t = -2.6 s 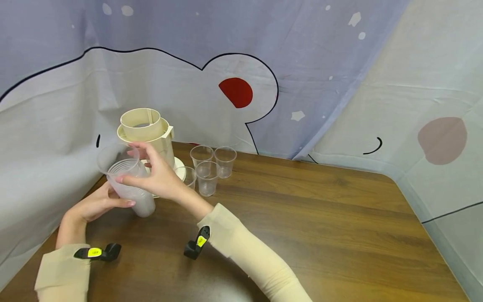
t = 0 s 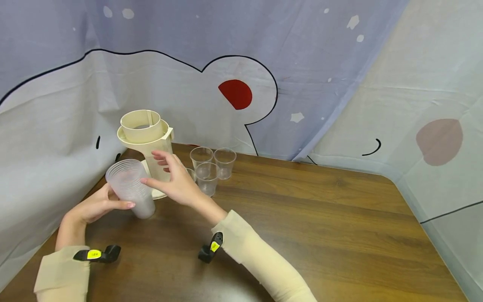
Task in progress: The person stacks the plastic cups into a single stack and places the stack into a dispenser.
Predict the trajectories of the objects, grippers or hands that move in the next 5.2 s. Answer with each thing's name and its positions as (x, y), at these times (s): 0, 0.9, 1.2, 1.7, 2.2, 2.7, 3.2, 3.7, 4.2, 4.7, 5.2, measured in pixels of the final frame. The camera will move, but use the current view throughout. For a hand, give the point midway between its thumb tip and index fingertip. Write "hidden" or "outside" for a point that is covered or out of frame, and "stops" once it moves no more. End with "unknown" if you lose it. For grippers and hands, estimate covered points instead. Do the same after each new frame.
right hand: (150, 165) (200, 160) (207, 163) (214, 170) (214, 174) (213, 179) (212, 173) (211, 173) (211, 173) (212, 170) (209, 166)

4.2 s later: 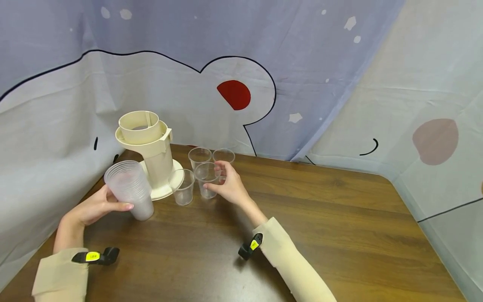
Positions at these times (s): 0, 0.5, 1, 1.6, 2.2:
clear plastic cup: (207, 180) (208, 178) (204, 174) (198, 168) (184, 158)
right hand: (210, 173) (211, 170) (208, 167) (201, 162) (186, 152)

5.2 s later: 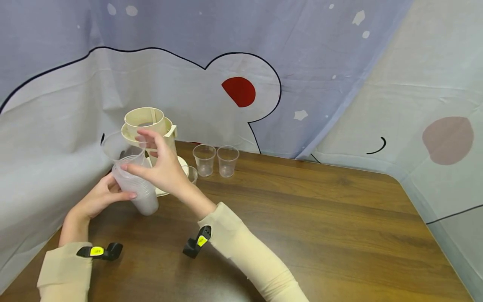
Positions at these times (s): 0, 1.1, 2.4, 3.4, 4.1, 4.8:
clear plastic cup: (126, 154) (126, 163) (133, 172) stops
right hand: (133, 147) (135, 159) (141, 161) (176, 159) (185, 169) (186, 177)

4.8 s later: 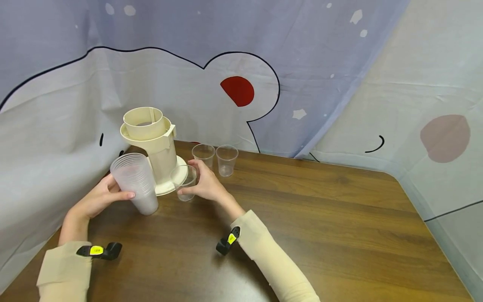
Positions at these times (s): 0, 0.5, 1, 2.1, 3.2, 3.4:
clear plastic cup: (185, 183) (184, 183) (186, 179) (179, 174) (171, 161) (168, 157)
right hand: (185, 176) (186, 177) (187, 172) (179, 165) (173, 151) (171, 148)

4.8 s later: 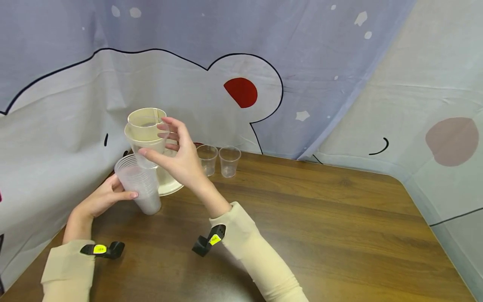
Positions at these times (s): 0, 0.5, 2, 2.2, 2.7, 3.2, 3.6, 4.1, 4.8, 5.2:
clear plastic cup: (148, 144) (137, 143) (132, 161) (132, 163) (132, 165) (134, 170) stops
right hand: (155, 135) (146, 137) (139, 152) (139, 153) (140, 156) (139, 161) (140, 162) (141, 160) (161, 159) (182, 156)

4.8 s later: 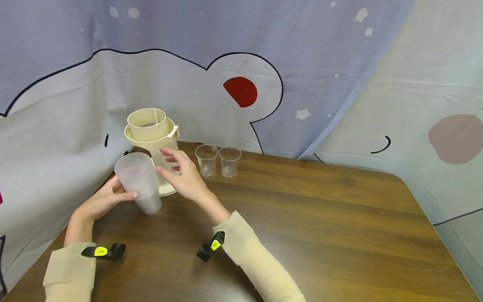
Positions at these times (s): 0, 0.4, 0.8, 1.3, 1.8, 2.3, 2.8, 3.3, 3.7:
right hand: (161, 159) (182, 156) (200, 154) (220, 152) (232, 150) (233, 153) (230, 155) (230, 157) (228, 159)

